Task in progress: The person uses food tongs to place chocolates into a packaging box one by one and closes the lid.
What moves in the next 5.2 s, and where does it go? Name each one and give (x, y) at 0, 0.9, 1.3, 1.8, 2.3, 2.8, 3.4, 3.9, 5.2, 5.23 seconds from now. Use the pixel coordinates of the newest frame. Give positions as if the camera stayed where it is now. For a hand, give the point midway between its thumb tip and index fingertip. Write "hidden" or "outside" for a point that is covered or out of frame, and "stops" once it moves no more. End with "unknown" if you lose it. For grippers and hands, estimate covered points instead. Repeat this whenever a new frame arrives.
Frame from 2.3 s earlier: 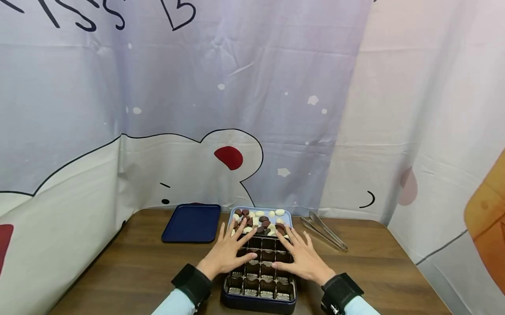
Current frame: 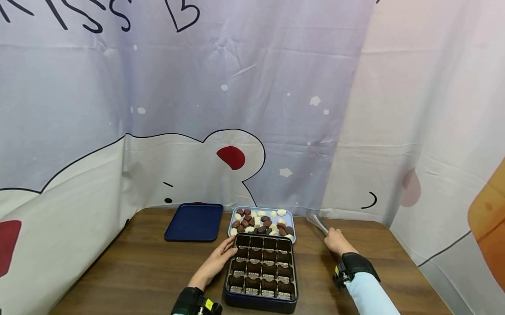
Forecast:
metal food tongs: (324, 229) (278, 219) (270, 224) (271, 222) (268, 219) (261, 232) (270, 222) (292, 220) stops
white chocolate: (258, 220) (258, 220) (258, 221) (258, 222) (251, 217) (243, 234) (243, 245) stops
right hand: (332, 239) (287, 228) (275, 231) (279, 230) (280, 225) (274, 238) (281, 231) (303, 228) stops

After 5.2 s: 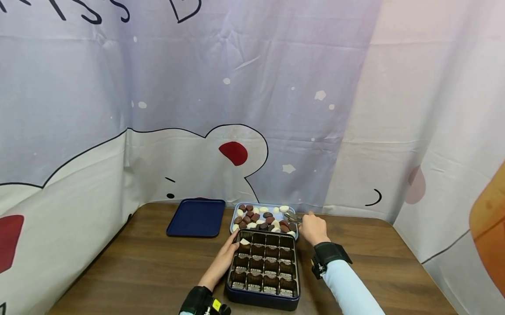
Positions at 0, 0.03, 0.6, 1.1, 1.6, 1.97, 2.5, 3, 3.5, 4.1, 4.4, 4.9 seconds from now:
metal food tongs: (297, 219) (297, 219) (292, 214) (281, 227) (275, 239) (285, 223) (302, 218) (299, 222) (298, 221) (301, 217) (297, 224) (291, 236)
white chocolate: (286, 218) (286, 218) (279, 209) (264, 221) (258, 236) (258, 244) stops
brown chocolate: (284, 223) (284, 223) (284, 223) (284, 223) (284, 223) (284, 223) (284, 223) (284, 223) (284, 221) (282, 215) (279, 223) (272, 241)
right hand: (306, 229) (307, 229) (300, 223) (289, 233) (284, 243) (294, 229) (310, 225) (309, 229) (308, 229) (310, 221) (307, 228) (302, 238)

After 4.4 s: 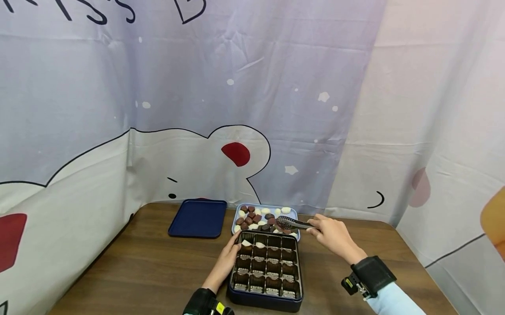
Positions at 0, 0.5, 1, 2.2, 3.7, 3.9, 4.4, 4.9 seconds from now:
metal food tongs: (300, 225) (294, 238) (305, 225) (310, 234) (307, 238) (306, 232) (301, 222) (295, 223)
brown chocolate: (281, 224) (274, 242) (274, 248) stops
white chocolate: (294, 234) (294, 234) (294, 234) (294, 234) (288, 247) stops
right hand: (309, 229) (304, 239) (314, 230) (318, 238) (317, 242) (315, 236) (310, 227) (303, 228)

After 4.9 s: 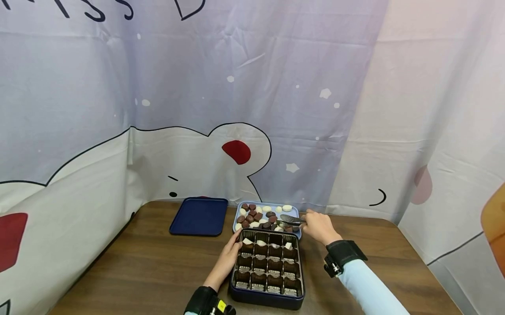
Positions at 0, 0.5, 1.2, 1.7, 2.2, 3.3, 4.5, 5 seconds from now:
metal food tongs: (296, 221) (293, 225) (289, 216) (275, 225) (267, 243) (285, 222) (286, 215) (280, 230)
white chocolate: (279, 223) (278, 223) (271, 214) (255, 224) (246, 254) stops
dark chocolate: (271, 214) (271, 214) (271, 214) (271, 214) (271, 214) (271, 214) (270, 216) (262, 231)
right hand: (304, 226) (301, 228) (298, 220) (283, 229) (278, 245) (296, 229) (295, 220) (291, 235)

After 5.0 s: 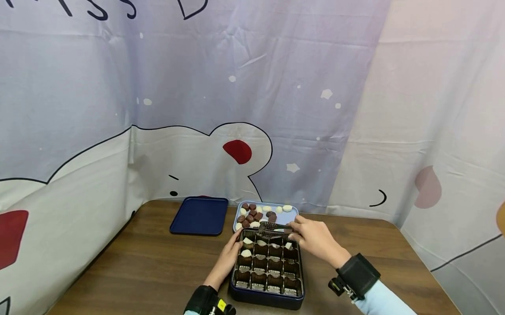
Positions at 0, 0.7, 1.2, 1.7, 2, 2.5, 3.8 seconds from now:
metal food tongs: (280, 230) (279, 247) (302, 219) (309, 227) (304, 226) (298, 228) (297, 242)
dark chocolate: (263, 230) (261, 256) stops
brown chocolate: (288, 228) (288, 228) (288, 228) (288, 228) (288, 228) (285, 228) (278, 245)
right hand: (291, 235) (291, 246) (313, 223) (318, 232) (314, 233) (310, 235) (308, 243)

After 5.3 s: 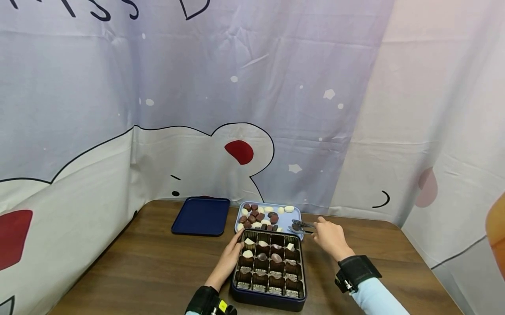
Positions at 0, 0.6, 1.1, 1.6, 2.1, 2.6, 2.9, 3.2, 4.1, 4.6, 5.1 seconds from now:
metal food tongs: (307, 227) (307, 225) (309, 219) (311, 243) (310, 248) (307, 227) (303, 222) (299, 228) (299, 227) (293, 220) (271, 241)
dark chocolate: (296, 227) (294, 223) (293, 219) (293, 245) (291, 260) stops
white chocolate: (280, 230) (280, 230) (280, 230) (280, 230) (280, 230) (280, 230) (280, 230) (280, 230) (282, 226) (274, 217) (251, 240)
right hand: (317, 235) (316, 230) (319, 225) (322, 246) (321, 251) (317, 232) (312, 227) (308, 232) (308, 231) (303, 224) (284, 244)

